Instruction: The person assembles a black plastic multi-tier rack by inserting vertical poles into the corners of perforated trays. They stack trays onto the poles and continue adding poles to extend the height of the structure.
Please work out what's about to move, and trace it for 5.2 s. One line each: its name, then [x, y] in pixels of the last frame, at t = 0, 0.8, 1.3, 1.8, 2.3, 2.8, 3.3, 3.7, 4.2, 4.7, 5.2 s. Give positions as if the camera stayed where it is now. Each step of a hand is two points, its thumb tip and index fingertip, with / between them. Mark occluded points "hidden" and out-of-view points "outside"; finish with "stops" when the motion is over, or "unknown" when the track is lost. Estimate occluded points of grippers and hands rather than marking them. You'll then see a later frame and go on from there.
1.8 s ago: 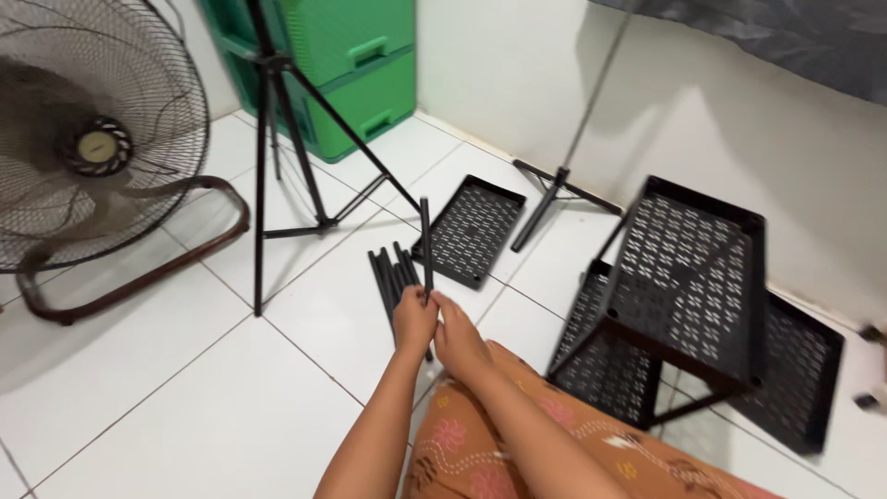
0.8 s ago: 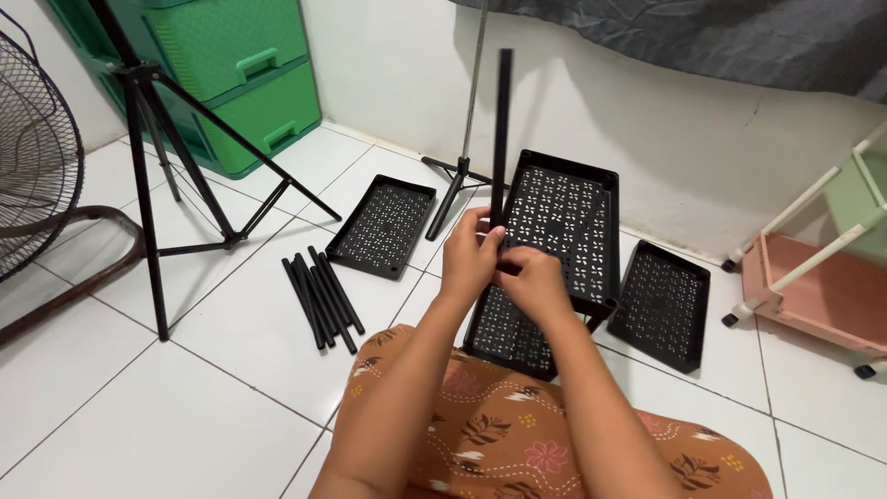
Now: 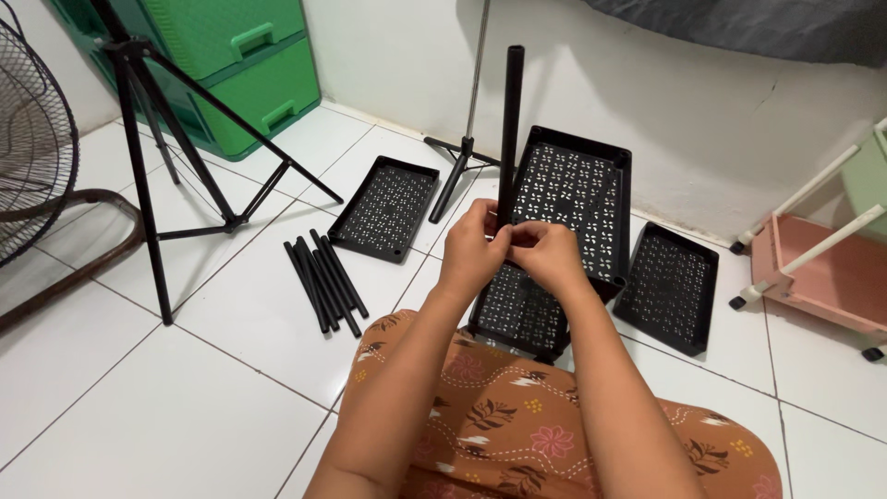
black plastic tiered rack: [565, 229] [567, 234] [569, 233] [567, 234] [569, 232] [570, 232] [570, 231] [568, 230] [568, 228] [549, 206] [547, 181]
black pole: [509, 139] [527, 155] [528, 154] [526, 153] [526, 157] [527, 159] [527, 159] [527, 157] [526, 155] [501, 118] [495, 84]
left hand: [508, 226]/[499, 211] [509, 238]/[500, 225] [532, 227]/[508, 199] [543, 145]/[534, 161] [542, 152]/[533, 168] [545, 155]/[535, 169] [546, 154]/[535, 170] [549, 154]/[540, 167] [553, 151]/[547, 163] [527, 101]/[523, 117] [516, 72]/[516, 89]
right hand: [502, 248]/[509, 235] [505, 253]/[509, 242] [505, 253]/[511, 245] [498, 252]/[509, 248] [498, 252]/[512, 253] [499, 253]/[512, 254] [500, 253]/[511, 252] [495, 254]/[504, 251] [495, 251]/[506, 251] [504, 249]/[523, 208] [496, 236]/[514, 184]

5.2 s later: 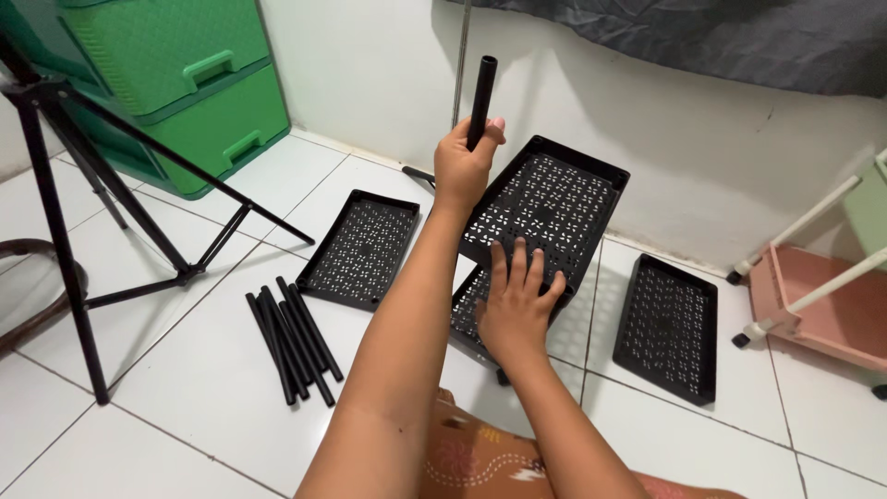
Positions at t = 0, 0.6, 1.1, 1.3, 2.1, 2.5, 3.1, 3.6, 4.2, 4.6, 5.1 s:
black pole: hidden hidden hidden hidden hidden hidden [322, 258] [561, 138] [576, 167] [566, 160] [589, 168]
left hand: [499, 122]/[500, 140] [497, 108]/[493, 112] [445, 222]/[437, 200] [387, 268]/[393, 257] [281, 373]/[263, 370] [279, 363]/[263, 360] [337, 299]/[332, 280] [547, 238]/[534, 214] [565, 255]/[553, 251] [563, 255]/[547, 255] [567, 263]/[553, 256]
right hand: [483, 303]/[501, 245] [481, 281]/[498, 228] [464, 282]/[490, 233] [387, 305]/[411, 251] [301, 367]/[280, 324] [293, 365]/[277, 328] [345, 349]/[350, 315] [534, 266]/[537, 257] [551, 264]/[560, 264] [552, 264]/[559, 257] [556, 269]/[562, 260]

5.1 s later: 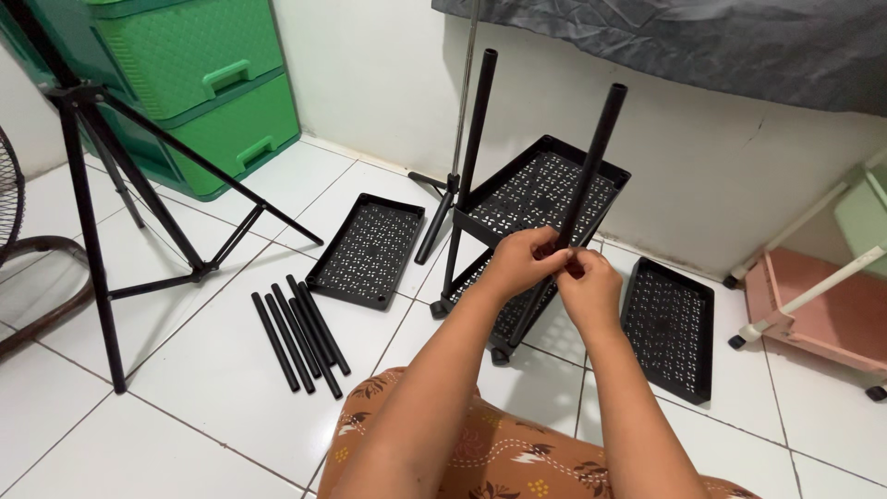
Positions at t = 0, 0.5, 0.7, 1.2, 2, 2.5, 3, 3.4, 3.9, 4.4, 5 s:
black pole: [589, 166] [594, 166] [592, 165] [578, 159] [600, 179] [600, 180] [600, 181] [604, 174] stops
left hand: [568, 255]/[555, 250] [571, 256]/[556, 250] [571, 255]/[558, 245] [571, 252]/[555, 244] [568, 258]/[546, 255] [570, 259]/[550, 257] [610, 221]/[591, 185] [628, 169]/[618, 190] [623, 173]/[620, 188] [622, 179]/[616, 202] [619, 178]/[609, 178]
right hand: [558, 262]/[563, 254] [558, 261]/[564, 256] [558, 261]/[565, 257] [553, 269]/[563, 246] [554, 270]/[562, 257] [554, 271]/[568, 254] [551, 271]/[560, 256] [550, 271]/[568, 249] [549, 273]/[565, 253] [551, 270]/[565, 249] [546, 277]/[569, 253]

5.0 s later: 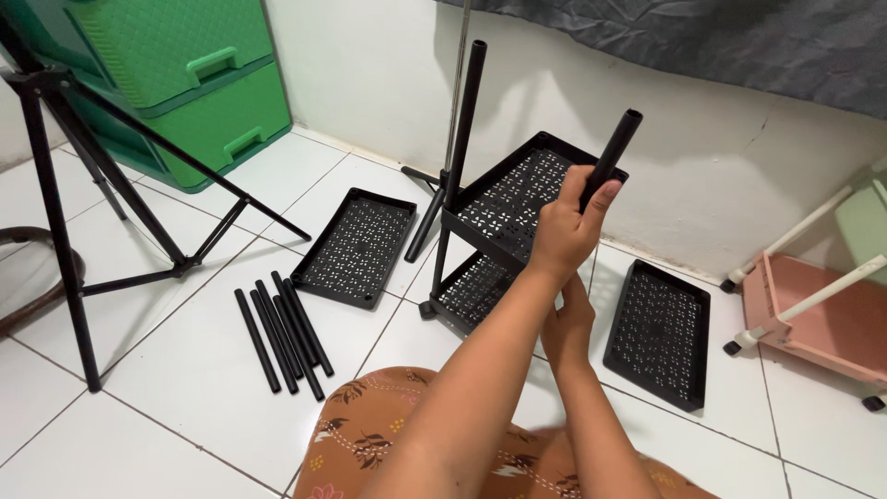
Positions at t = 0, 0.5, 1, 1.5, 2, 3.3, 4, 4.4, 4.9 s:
black plastic tiered rack: [518, 222] [518, 220] [517, 226] [524, 225] [547, 242] [588, 280] [582, 268] [570, 258] [543, 254]
black pole: [597, 179] [599, 180] [594, 186] [587, 186] [544, 187] [492, 81] stops
left hand: [614, 184]/[604, 183] [616, 181]/[603, 183] [610, 189]/[599, 207] [614, 188]/[610, 201] [580, 189]/[563, 214] [494, 222]/[471, 196] [544, 258]/[543, 246] [542, 265]/[531, 234] [503, 248]/[490, 216]
right hand: [536, 285]/[561, 259] [536, 284]/[544, 275] [534, 291]/[555, 268] [534, 286]/[553, 258] [543, 297]/[556, 258] [559, 291]/[588, 294] [590, 324]/[617, 314] [575, 314]/[584, 304] [494, 310]/[498, 274]

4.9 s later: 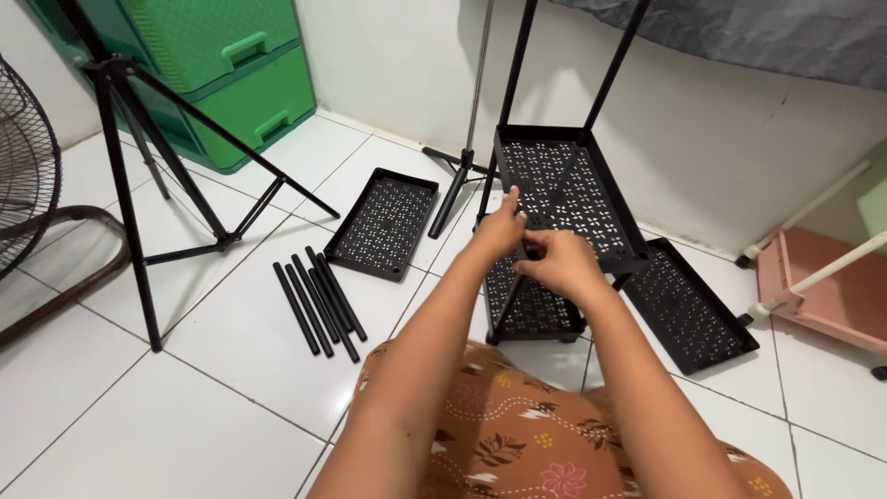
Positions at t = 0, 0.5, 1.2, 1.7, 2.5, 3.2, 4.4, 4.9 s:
black plastic tiered rack: [561, 222] [542, 208] [541, 214] [533, 225] [533, 225] [533, 225] [542, 219] [545, 218]
black pole: [295, 308] [295, 308] [295, 308] [295, 308] [295, 308] [289, 313] [464, 109] [468, 123]
left hand: [525, 215]/[512, 185] [485, 195]/[487, 172] [475, 191]/[476, 189] [340, 240]/[345, 230] [292, 335]/[281, 327] [296, 334]/[289, 342] [472, 198]/[462, 184] [486, 204]/[474, 186]
right hand: [518, 267]/[521, 235] [474, 238]/[484, 228] [461, 230]/[477, 210] [344, 277]/[354, 230] [327, 322]/[316, 286] [327, 324]/[318, 291] [468, 235]/[479, 216] [489, 237]/[493, 230]

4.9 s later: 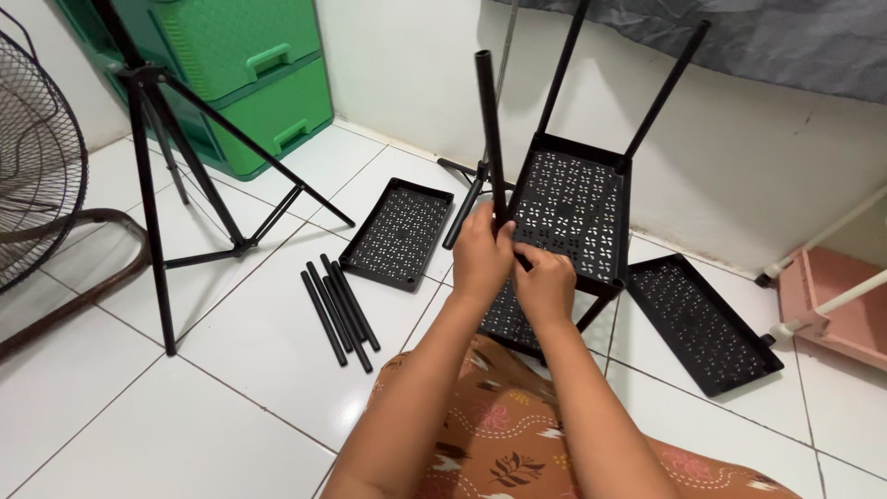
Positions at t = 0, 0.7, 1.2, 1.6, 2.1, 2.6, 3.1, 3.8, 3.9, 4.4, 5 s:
black pole: [492, 141] [515, 154] [522, 153] stops
left hand: [509, 223]/[498, 205] [509, 233]/[497, 215] [546, 203]/[517, 181] [539, 159]/[536, 169] [541, 163]/[538, 175] [543, 166]/[541, 174] [539, 160]/[537, 174] [543, 158]/[547, 168] [545, 158]/[550, 165] [542, 159]/[550, 164] [561, 117]/[546, 161]

